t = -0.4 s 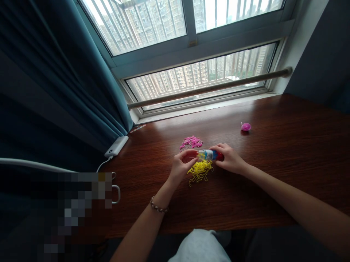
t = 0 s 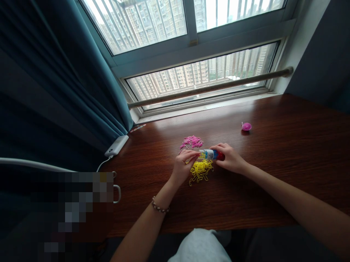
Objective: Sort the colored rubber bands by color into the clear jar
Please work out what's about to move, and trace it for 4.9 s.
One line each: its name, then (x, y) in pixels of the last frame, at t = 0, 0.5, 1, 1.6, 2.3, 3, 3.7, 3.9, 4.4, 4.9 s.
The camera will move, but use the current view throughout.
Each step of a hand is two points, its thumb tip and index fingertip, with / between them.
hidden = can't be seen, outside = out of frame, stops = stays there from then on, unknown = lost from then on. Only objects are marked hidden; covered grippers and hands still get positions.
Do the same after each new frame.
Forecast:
clear plastic jar: (212, 155) (215, 150) (215, 150) (211, 155) (211, 156) (212, 155) (205, 158) (186, 147) (185, 158) (185, 161)
bunch of yellow rubber bands: hidden (192, 163) (195, 157) (200, 156) (200, 157) (200, 157) hidden hidden hidden hidden
left hand: (198, 158)/(201, 154) (196, 166)/(192, 162) (193, 158)/(193, 157) (200, 160)/(199, 155) (199, 159)/(199, 158) (199, 158)/(199, 159) (205, 165)/(202, 151) (189, 155)/(184, 145) (181, 165)/(182, 155) (180, 165)/(183, 156)
right hand: (218, 160)/(209, 151) (220, 156)/(213, 146) (221, 156)/(213, 147) (218, 160)/(209, 151) (217, 161)/(208, 152) (217, 160)/(209, 151) (208, 172)/(204, 152) (207, 167)/(204, 157) (201, 165)/(200, 167) (202, 171)/(200, 169)

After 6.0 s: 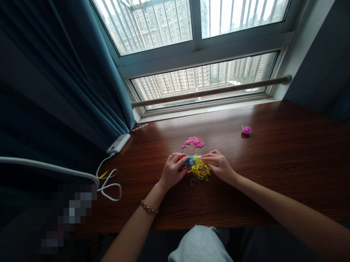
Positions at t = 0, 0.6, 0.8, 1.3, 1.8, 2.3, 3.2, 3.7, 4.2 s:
clear plastic jar: (192, 161) (189, 159) (191, 157) (212, 146) (211, 150) (206, 159) (205, 161) (205, 156) (178, 155)
bunch of yellow rubber bands: hidden hidden hidden hidden (195, 168) (193, 162) (194, 162) hidden hidden
left hand: (189, 167)/(191, 157) (189, 166)/(188, 156) (191, 167)/(187, 156) (193, 169)/(191, 158) (194, 169)/(194, 171) (192, 164)/(192, 164) (190, 163)/(189, 162) (189, 163)/(185, 153) (184, 160)/(178, 150)
right hand: (204, 162)/(200, 161) (207, 162)/(201, 154) (203, 169)/(201, 149) (212, 152)/(210, 142) (214, 155)/(208, 146) (211, 163)/(201, 154) (209, 165)/(200, 155) (207, 162)/(202, 150) (204, 164)/(204, 155)

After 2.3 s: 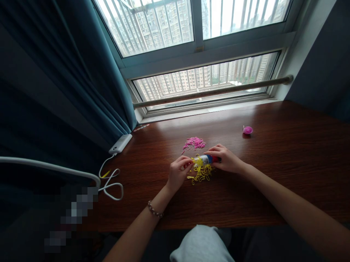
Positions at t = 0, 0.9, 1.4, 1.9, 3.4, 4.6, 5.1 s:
clear plastic jar: (207, 159) (207, 161) (207, 156) (180, 154) (192, 160) (195, 160) (211, 144)
left hand: (193, 164)/(194, 164) (192, 163)/(191, 162) (190, 163)/(186, 152) (186, 160)/(180, 150) (194, 166)/(193, 156) (195, 168)/(191, 156) (200, 172)/(194, 163)
right hand: (213, 163)/(203, 154) (211, 165)/(202, 155) (209, 162)/(204, 150) (206, 164)/(205, 155) (204, 166)/(199, 161) (204, 167)/(205, 157) (213, 151)/(212, 141)

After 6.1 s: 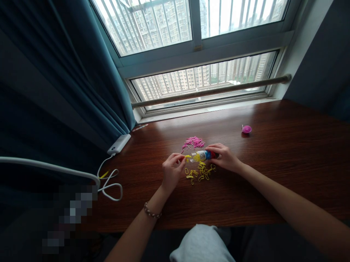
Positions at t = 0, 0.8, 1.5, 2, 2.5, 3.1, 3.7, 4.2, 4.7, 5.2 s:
clear plastic jar: (205, 156) (204, 156) (203, 155) (199, 157) (180, 154) (189, 159) (195, 162) (193, 166) (192, 160) (198, 163)
bunch of yellow rubber bands: hidden hidden hidden hidden (202, 171) (201, 168) (203, 161) hidden hidden hidden
left hand: (187, 160)/(188, 160) (187, 163)/(186, 152) (184, 161)/(183, 150) (195, 166)/(189, 150) (185, 158)/(180, 150) (189, 163)/(188, 154) (196, 167)/(195, 157) (198, 169)/(199, 160) (195, 165)/(192, 155) (200, 170)/(198, 155)
right hand: (210, 160)/(205, 150) (208, 162)/(204, 151) (207, 162)/(204, 151) (205, 165)/(200, 153) (203, 178)/(198, 169) (205, 168)/(204, 170) (205, 160)/(206, 161) (200, 171)/(197, 152) (207, 162)/(202, 152) (203, 167)/(199, 155)

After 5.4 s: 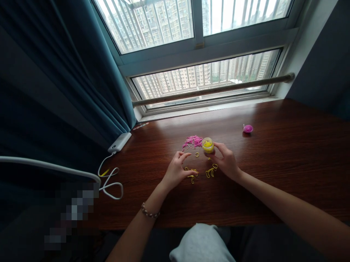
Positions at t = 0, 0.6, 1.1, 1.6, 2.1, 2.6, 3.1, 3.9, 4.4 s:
clear plastic jar: (208, 147) (209, 146) (204, 153) (200, 159) (199, 159) (199, 160) (176, 153) (195, 165) (191, 161)
bunch of yellow rubber bands: (191, 172) (196, 174) (186, 156) (192, 160) (192, 160) hidden hidden hidden hidden
bunch of yellow rubber bands: (212, 170) (212, 170) (212, 170) (212, 170) (212, 170) (212, 170) (211, 169) (202, 163) hidden
left hand: (196, 174)/(192, 155) (195, 174)/(196, 176) (185, 160)/(186, 160) (189, 164)/(192, 163) (190, 164)/(191, 164) (199, 173)/(190, 151) (182, 156)/(177, 149) (196, 170)/(197, 158) (195, 167)/(193, 156)
right hand: (210, 154)/(210, 144) (210, 154)/(210, 144) (209, 157)/(205, 148) (207, 162)/(201, 153) (207, 163)/(201, 154) (204, 166)/(200, 153) (207, 176)/(213, 166) (205, 163)/(203, 162) unknown

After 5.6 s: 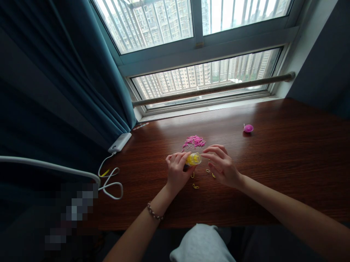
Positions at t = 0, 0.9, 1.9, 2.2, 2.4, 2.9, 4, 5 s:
clear plastic jar: (192, 160) (217, 139) (216, 139) (214, 142) (209, 148) (211, 148) (210, 147) (184, 157)
bunch of yellow rubber bands: hidden (193, 167) (210, 157) (198, 146) (203, 148) (206, 148) hidden hidden
left hand: (195, 164)/(191, 153) (194, 166)/(193, 167) (207, 158)/(208, 160) (199, 148)/(198, 148) (203, 150)/(202, 150) (204, 150)/(208, 150) (213, 157)/(208, 142) (184, 162)/(182, 153)
right hand: (209, 165)/(200, 156) (217, 146)/(221, 134) (218, 145)/(219, 135) (220, 146)/(214, 138) (217, 149)/(209, 143) (216, 151)/(209, 144) (213, 152)/(211, 141) (210, 172)/(210, 173)

